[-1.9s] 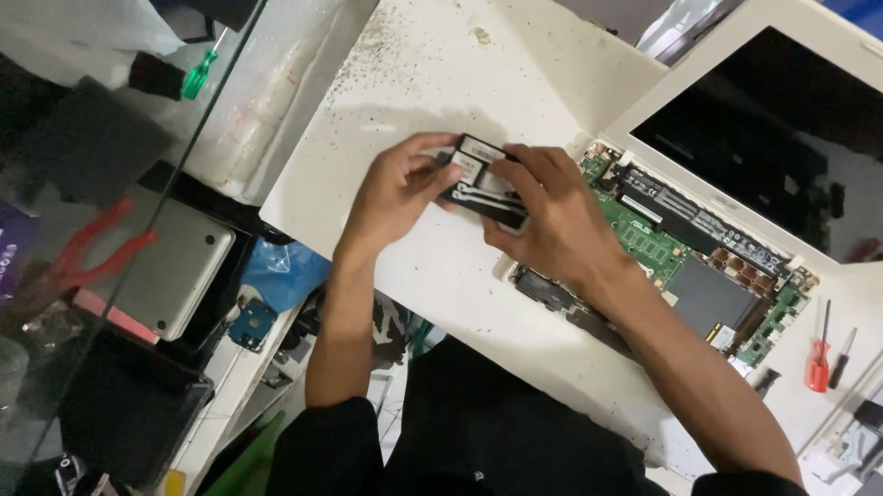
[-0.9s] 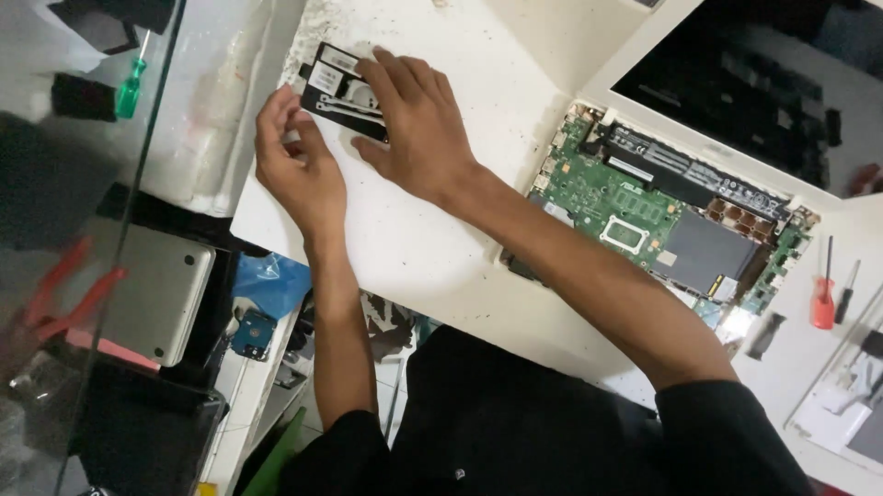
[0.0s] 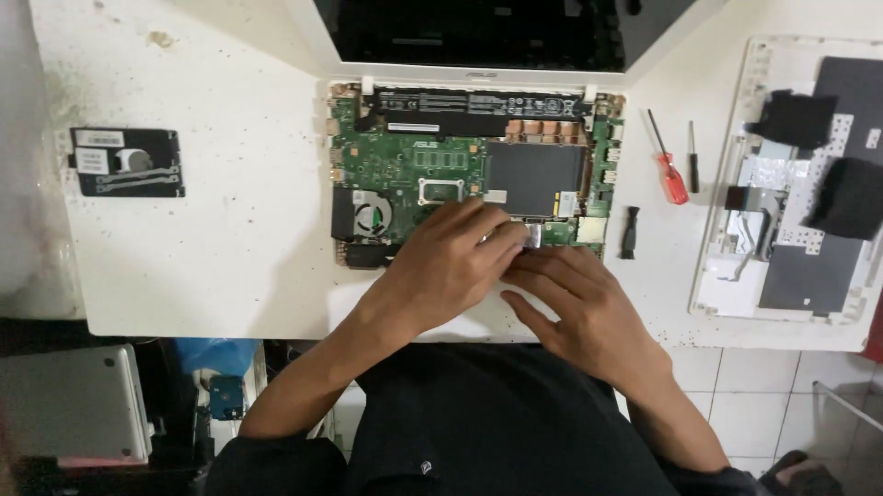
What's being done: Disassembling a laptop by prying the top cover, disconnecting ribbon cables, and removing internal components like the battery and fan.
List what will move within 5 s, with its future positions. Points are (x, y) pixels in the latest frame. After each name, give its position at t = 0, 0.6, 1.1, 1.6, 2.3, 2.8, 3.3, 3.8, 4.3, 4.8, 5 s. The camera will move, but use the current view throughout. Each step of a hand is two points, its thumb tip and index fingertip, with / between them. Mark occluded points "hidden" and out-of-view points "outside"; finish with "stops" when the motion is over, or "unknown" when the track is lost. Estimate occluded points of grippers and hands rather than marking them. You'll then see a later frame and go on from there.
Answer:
small cooling fan: (363, 214) (363, 214) (363, 214) (363, 214) (363, 214) (363, 214) (360, 211) (320, 206) (318, 225) (232, 214) (235, 212)
silver flat ribbon cable: (528, 236) (528, 232) (520, 234) (508, 230) (502, 233) (502, 233) hidden hidden hidden hidden hidden
left hand: (519, 245)/(520, 234) (509, 245)/(518, 223) (495, 249)/(498, 218) (488, 244)/(509, 212) (406, 163)/(412, 114) (337, 239)/(338, 226) (324, 224)/(309, 233) (273, 216)/(279, 226) (251, 242)/(248, 244) (183, 239)/(155, 239) (178, 233)/(155, 228)
right hand: (504, 290)/(502, 278) (589, 238)/(578, 233) (545, 258)/(547, 241) (537, 262)/(539, 249) (569, 230)/(585, 199) (502, 236)/(494, 209) (453, 252)/(441, 231) (457, 248)/(446, 228) (387, 248)/(377, 214) (335, 224)/(317, 222) (341, 225)/(311, 230)

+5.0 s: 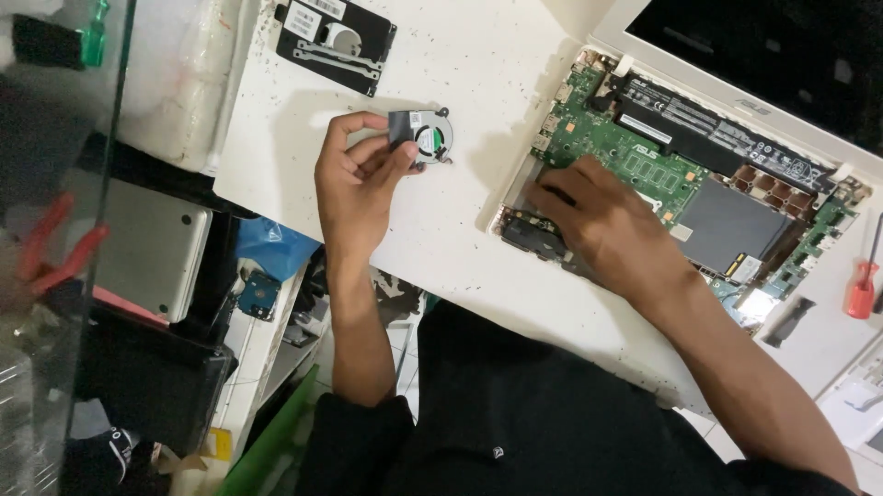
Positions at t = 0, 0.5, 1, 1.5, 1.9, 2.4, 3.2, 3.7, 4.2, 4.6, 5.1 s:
small cooling fan: (421, 136) (438, 87) stops
tiny black screws: hidden hidden hidden hidden hidden hidden (463, 168) (443, 152) (423, 125) (429, 136) (429, 136)
left hand: (415, 144)/(388, 127) (430, 94)/(403, 72) (445, 138)/(433, 113) (536, 212)/(539, 208) (524, 215)/(531, 200) (538, 204)/(538, 199) (462, 182)/(461, 171) (437, 165)/(437, 154) (411, 139)/(413, 131) (401, 136)/(396, 120) (373, 98)/(260, 30)
right hand: (559, 202)/(533, 195) (552, 190)/(535, 190) (550, 187)/(544, 189) (558, 202)/(566, 199) (549, 199)/(566, 201) (541, 198)/(560, 201) (466, 184)/(474, 181) (451, 161)/(445, 162) (431, 135)/(433, 128) (481, 141)/(477, 137) (530, 165)/(536, 147)

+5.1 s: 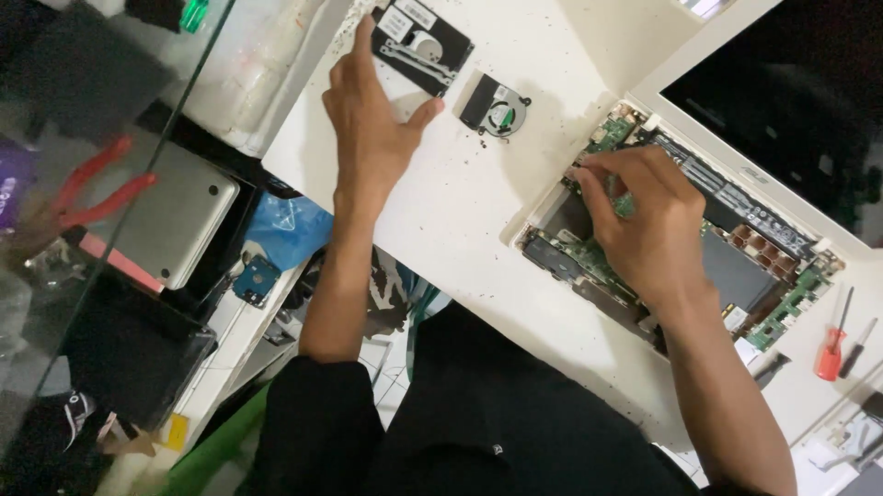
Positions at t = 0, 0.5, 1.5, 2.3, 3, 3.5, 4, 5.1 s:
black heatsink plate with metal bracket: (421, 45) (451, 5) outside stops
small cooling fan: (495, 107) (490, 106) (496, 85) (504, 64) outside outside stops
tiny black screws: (484, 145) hidden hidden (488, 110) (513, 89) (531, 74) hidden hidden
left hand: (437, 100)/(364, 20) (470, 52)/outside (488, 4)/outside (485, 115)/(488, 99) (513, 68)/(527, 71) (513, 85)/(512, 72) (534, 62)/(535, 58) (549, 40)/(567, 26)
right hand: (576, 173)/(585, 158) (485, 135)/(495, 72) (486, 94)/(492, 39) (523, 90)/(515, 55) (584, 46)/outside (558, 236)/(542, 215) (678, 348)/(663, 321) (800, 395)/(793, 376)

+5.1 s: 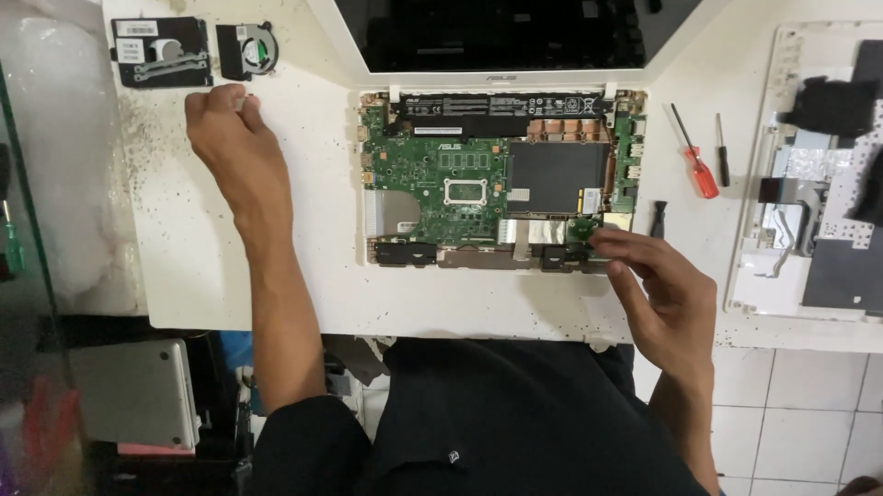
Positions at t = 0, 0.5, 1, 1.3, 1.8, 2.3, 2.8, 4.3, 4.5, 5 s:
long black laptop battery: (501, 110) (501, 110) (501, 110) (508, 114) (488, 111) (491, 113) (479, 111) (467, 109) stops
left hand: (242, 106)/(244, 88) (445, 168)/(464, 153) (464, 147)/(466, 148) (468, 143)/(467, 146) (464, 135)/(463, 142) (454, 138)/(449, 93) (448, 125)/(447, 100) (442, 114)/(445, 106) (445, 112)/(450, 107) (405, 121)/(419, 120)
right hand: (609, 263)/(599, 248) (583, 254)/(574, 239) (599, 237)/(589, 224) (617, 183)/(606, 172) (566, 117)/(567, 105) (562, 118)/(565, 107) (474, 153)/(484, 129) (458, 121)/(470, 128) (466, 133)/(482, 115) (486, 163)/(494, 115)

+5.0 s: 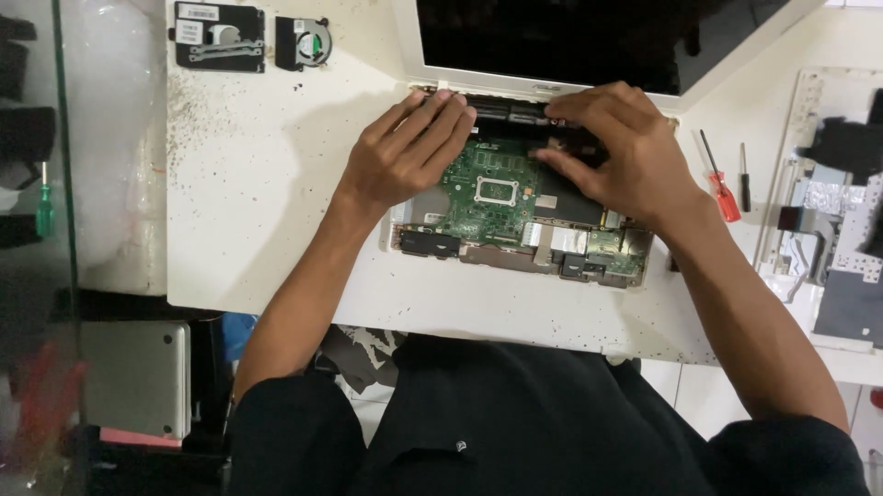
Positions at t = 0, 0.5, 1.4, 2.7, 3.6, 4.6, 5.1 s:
long black laptop battery: (513, 117) (383, 159) (236, 130) stops
small wireless card with white label: hidden hidden hidden (628, 204) (619, 186) (603, 155) (613, 156)
left hand: (455, 115)/(472, 114) (317, 160)/(312, 150) (193, 155)/(174, 149) (611, 218)/(614, 196) (610, 206)/(615, 183) (596, 181)/(619, 175) (608, 178)/(633, 180)
right hand: (533, 159)/(547, 114) (402, 178)/(388, 139) (260, 139)/(241, 111) (652, 280)/(653, 258) (685, 258)/(684, 250) (644, 207)/(646, 199) (660, 206)/(666, 200)

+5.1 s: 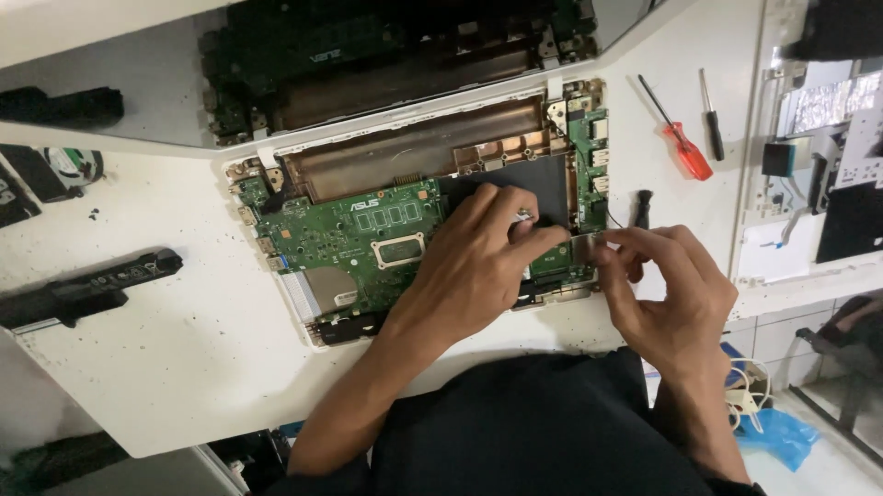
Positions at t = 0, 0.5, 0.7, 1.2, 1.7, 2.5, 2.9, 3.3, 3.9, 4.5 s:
red-handled screwdriver: (686, 149) (686, 149) (686, 149) (720, 168) (624, 213) (607, 205) (607, 211) (629, 222) (678, 230) (607, 236)
small wireless card with white label: (523, 218) (529, 219) (526, 226) (511, 223) (484, 216) (485, 220) (499, 226) (510, 225) hidden hidden
left hand: (529, 230)/(561, 224) (529, 233)/(572, 231) (525, 238)/(569, 234) (517, 240)/(546, 230) (498, 239)/(512, 224) (496, 242)/(510, 233) (540, 258)/(531, 235) (554, 259)/(549, 237) (571, 260)/(563, 237) (558, 263)/(554, 240)
right hand: (605, 246)/(610, 237) (680, 232)/(692, 227) (681, 194)/(709, 178) (730, 199)/(744, 199) (618, 273)/(622, 237) (590, 256)/(586, 228) (591, 257)/(584, 237) (629, 288)/(623, 250) (687, 301)/(691, 267) (619, 293)/(600, 273)

